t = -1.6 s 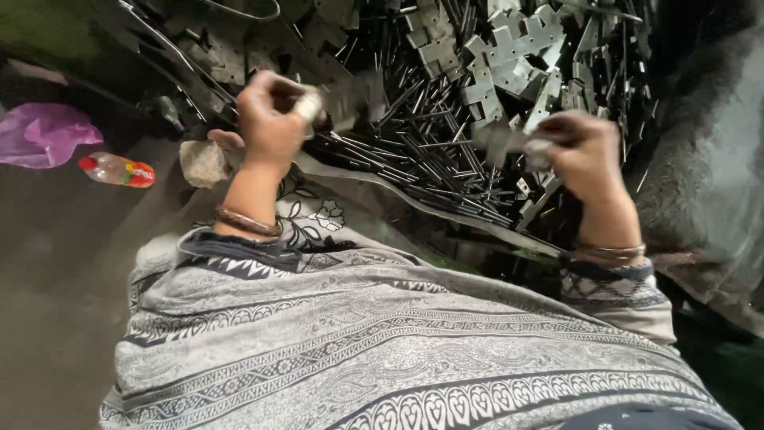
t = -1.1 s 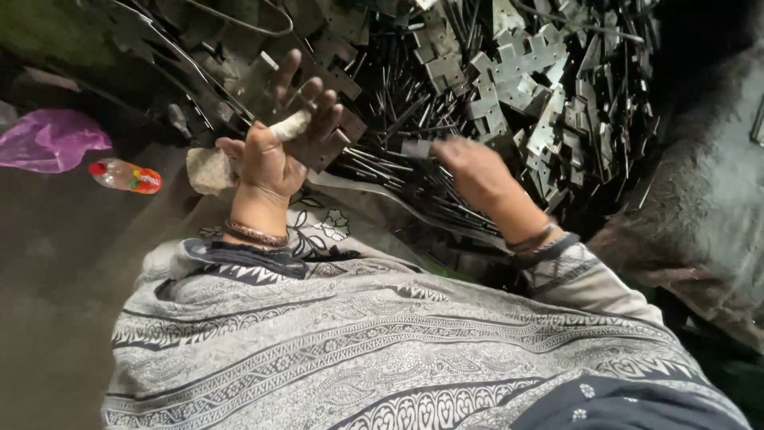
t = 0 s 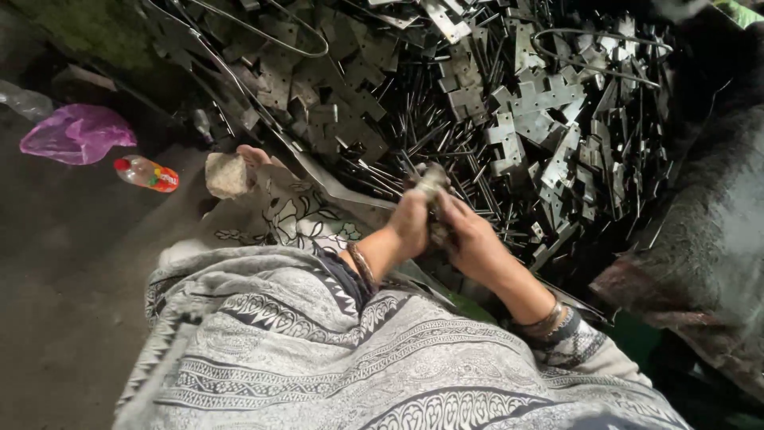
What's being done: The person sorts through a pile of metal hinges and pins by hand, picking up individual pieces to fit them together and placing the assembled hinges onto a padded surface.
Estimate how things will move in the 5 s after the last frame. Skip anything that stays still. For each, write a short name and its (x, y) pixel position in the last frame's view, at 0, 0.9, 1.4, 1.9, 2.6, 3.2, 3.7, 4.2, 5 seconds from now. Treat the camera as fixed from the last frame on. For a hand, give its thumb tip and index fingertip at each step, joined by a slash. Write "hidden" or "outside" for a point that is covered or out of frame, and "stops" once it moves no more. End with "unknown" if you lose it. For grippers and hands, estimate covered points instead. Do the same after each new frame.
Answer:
notched metal hinge leaf: (427, 197) (736, 243) (713, 239) (713, 239) (713, 239) hidden hidden hidden hidden
notched metal hinge leaf: (438, 205) (741, 245) (723, 241) (723, 241) (723, 241) hidden hidden hidden hidden
notched metal hinge leaf: hidden (407, 123) (380, 98) (386, 160) (330, 138) (425, 183) (761, 179) (728, 215) (728, 215)
notched metal hinge leaf: hidden hidden hidden (564, 136) (492, 147) (434, 190) outside (738, 219) (738, 219)
notched metal hinge leaf: hidden hidden hidden (365, 128) (365, 128) (365, 128) (363, 121) (402, 118) (395, 162)
left hand: (434, 168)/(444, 173) (369, 106)/(360, 103) (388, 112)/(391, 103) (397, 170)/(400, 164) (334, 114)/(343, 107) (425, 171)/(442, 175) (372, 146)/(374, 113) (385, 116)/(376, 102) (389, 169)/(400, 167)
right hand: (449, 228)/(442, 198) (721, 263)/(749, 246) (553, 185)/(552, 162) (538, 154)/(559, 144) (496, 158)/(491, 145) (438, 221)/(432, 187) (728, 228)/(762, 193) (523, 190)/(541, 157) (566, 160)/(567, 150)

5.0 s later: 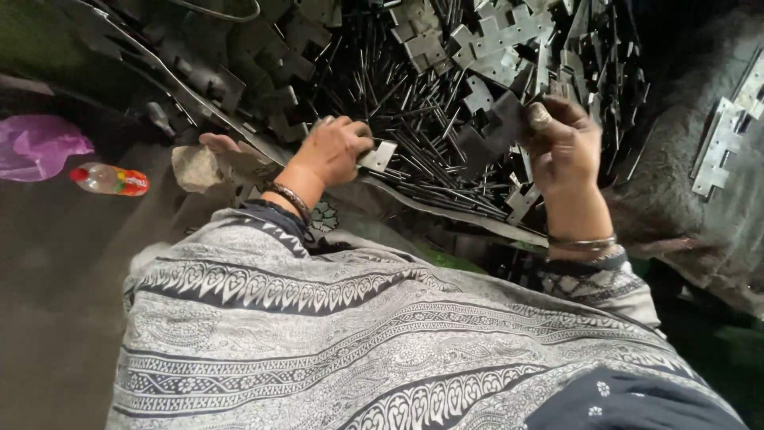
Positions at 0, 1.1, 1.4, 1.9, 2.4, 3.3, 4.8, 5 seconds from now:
notched metal hinge leaf: (358, 148) (388, 152) (448, 143) (753, 142) (692, 159) (692, 159) hidden hidden
notched metal hinge leaf: (493, 134) (399, 172) (459, 143) (760, 143) (703, 162) (703, 162) hidden hidden
notched metal hinge leaf: hidden hidden hidden hidden (294, 102) (333, 126) (731, 88) (700, 137)
notched metal hinge leaf: hidden hidden hidden hidden (525, 135) (458, 187) (737, 87) (705, 137)
left hand: (357, 153)/(368, 149) (401, 130)/(427, 145) (424, 152)/(436, 133) (309, 140)/(314, 133) (299, 149)/(298, 133) (344, 131)/(354, 124) (298, 118)/(302, 112) (284, 126)/(291, 124)
right hand: (540, 114)/(539, 103) (421, 219)/(392, 169) (473, 178)/(469, 132) (736, 176)/outside (495, 156)/(518, 136) (489, 177)/(482, 170) (689, 145)/(722, 105) (684, 170)/(720, 139)

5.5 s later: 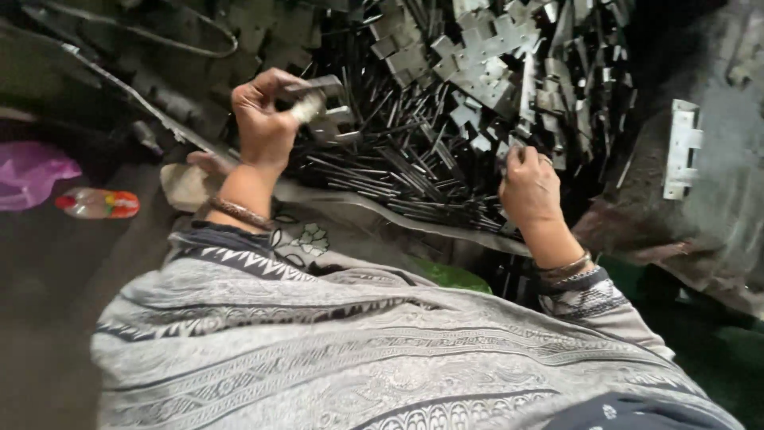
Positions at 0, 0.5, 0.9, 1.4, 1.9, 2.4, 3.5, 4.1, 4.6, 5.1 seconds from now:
notched metal hinge leaf: (325, 110) (390, 163) (417, 159) (394, 171) (488, 137) (683, 136) (698, 179) (698, 179) hidden hidden
notched metal hinge leaf: (513, 153) (538, 146) (541, 152) (416, 171) (502, 135) (692, 136) (718, 185) (718, 185) hidden hidden
notched metal hinge leaf: hidden hidden hidden hidden hidden hidden (313, 157) (356, 170) (363, 146) (329, 154)
notched metal hinge leaf: hidden hidden hidden hidden hidden hidden hidden (507, 190) (519, 175) (499, 161)
left hand: (305, 90)/(299, 82) (420, 159)/(434, 130) (419, 157)/(418, 150) (390, 143)/(411, 138) (299, 128)/(240, 69) (219, 110)/(206, 84) (288, 129)/(296, 112) (320, 170)/(333, 160) (335, 154)/(335, 140) (312, 127)/(322, 119)
right hand: (507, 173)/(509, 145) (562, 151)/(549, 142) (554, 158)/(556, 116) (444, 189)/(433, 146) (530, 160)/(517, 118) (676, 159)/(709, 129) (530, 110)/(554, 81) (471, 221)/(472, 187) (516, 184)/(519, 167) (501, 184)/(491, 157)

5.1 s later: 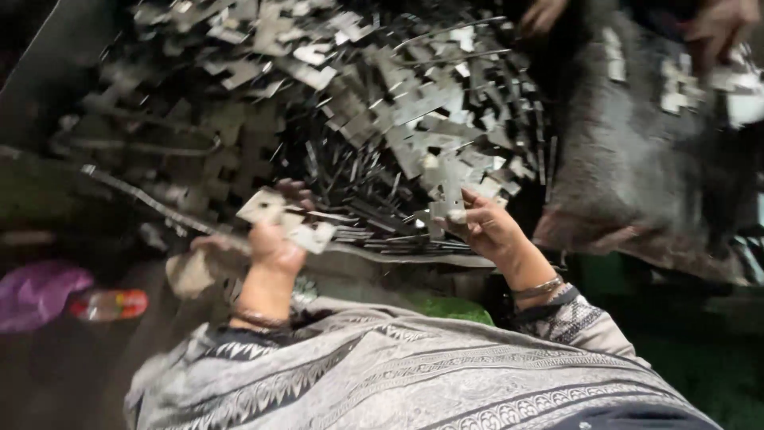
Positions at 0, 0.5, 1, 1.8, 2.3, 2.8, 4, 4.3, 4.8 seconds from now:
notched metal hinge leaf: (286, 221) (307, 236) (346, 213) (596, 152) (596, 152) (596, 152) hidden hidden hidden
notched metal hinge leaf: (446, 193) (405, 192) (356, 212) (606, 152) (606, 152) (606, 152) hidden hidden hidden
notched metal hinge leaf: hidden hidden hidden hidden (231, 181) (331, 188) (360, 184) (585, 106) (594, 159)
notched metal hinge leaf: hidden hidden hidden hidden (433, 185) (420, 197) (374, 180) (589, 105) (603, 160)
left hand: (277, 195)/(285, 186) (321, 203)/(329, 190) (366, 210)/(361, 200) (240, 194)/(233, 152) (249, 155)/(250, 135) (350, 181)/(351, 172) (347, 192)/(347, 178) (239, 183)/(184, 157) (244, 176)/(230, 160)
right hand: (454, 213)/(441, 190) (406, 210)/(399, 205) (380, 233)/(360, 200) (525, 158)/(534, 134) (459, 200)/(452, 167) (454, 203)/(444, 180) (410, 204)/(402, 176) (592, 146)/(606, 112) (468, 180)/(472, 152)

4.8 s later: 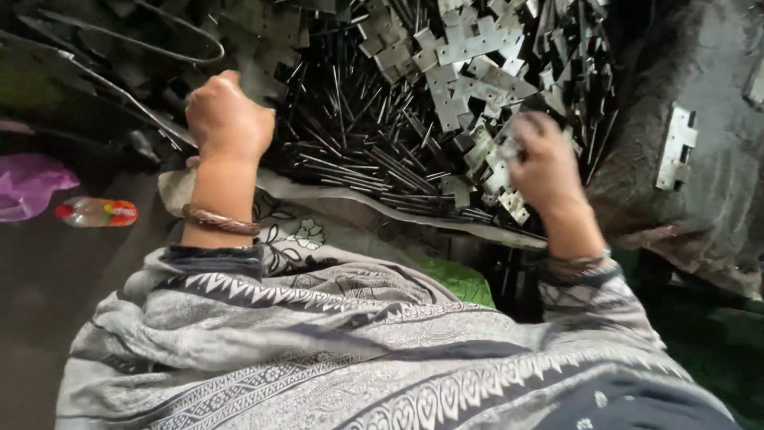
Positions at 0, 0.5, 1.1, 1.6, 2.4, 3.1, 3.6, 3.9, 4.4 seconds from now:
notched metal hinge leaf: hidden (311, 119) (381, 176) (356, 152) (670, 103) (691, 157) stops
notched metal hinge leaf: hidden (489, 183) (542, 133) (490, 153) (684, 107) (705, 161) stops
notched metal hinge leaf: hidden hidden hidden hidden hidden hidden (305, 118) (239, 97) (346, 154)
left hand: (259, 107)/(245, 85) (334, 153)/(337, 84) (383, 186)/(395, 185) (371, 128)/(381, 128) (256, 138)/(205, 107) (248, 160)/(196, 128) (223, 105)/(234, 104) (200, 89)/(234, 78) (359, 156)/(360, 158)
right hand: (506, 153)/(518, 122) (494, 169)/(493, 151) (551, 162)/(563, 127) (496, 178)/(499, 136) (656, 151)/(700, 111) (544, 156)/(547, 120) (516, 181)/(511, 155) (531, 185)/(506, 155) (512, 161)/(511, 145)

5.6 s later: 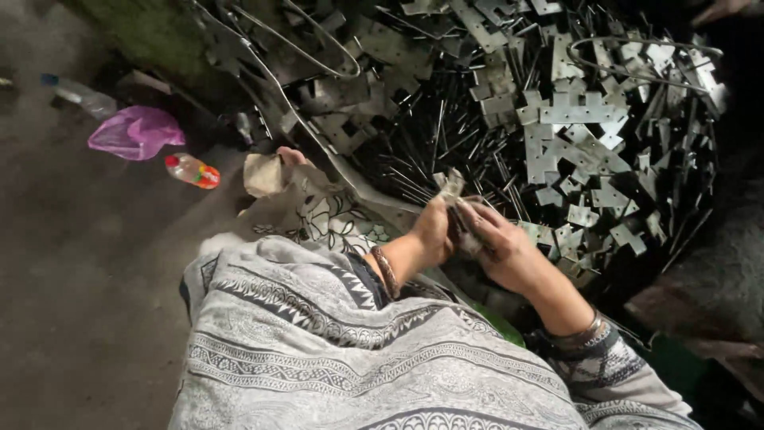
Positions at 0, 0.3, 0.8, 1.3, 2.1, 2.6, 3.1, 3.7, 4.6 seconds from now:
notched metal hinge leaf: (454, 205) (488, 188) (618, 226) (749, 334) outside hidden hidden hidden hidden
notched metal hinge leaf: (464, 217) (502, 188) (652, 234) outside outside hidden hidden hidden hidden
notched metal hinge leaf: hidden hidden hidden hidden (423, 178) (374, 120) (478, 188) (482, 180) (490, 165)
notched metal hinge leaf: hidden hidden hidden hidden (530, 163) (566, 188) (575, 207) (551, 191) (505, 161)
left hand: (456, 178)/(476, 194) (474, 187)/(463, 156) (370, 120)/(357, 105) (362, 108)/(355, 94) (411, 170)/(407, 145) (366, 99)/(381, 81) (482, 190)/(482, 192) (442, 158)/(441, 133) (505, 193)/(493, 146)
right hand: (475, 247)/(463, 211) (516, 214)/(511, 175) (607, 251)/(606, 221) outside (503, 188)/(523, 156) (563, 195)/(567, 170) (568, 217)/(571, 195) (515, 193)/(509, 171) (529, 193)/(521, 161)

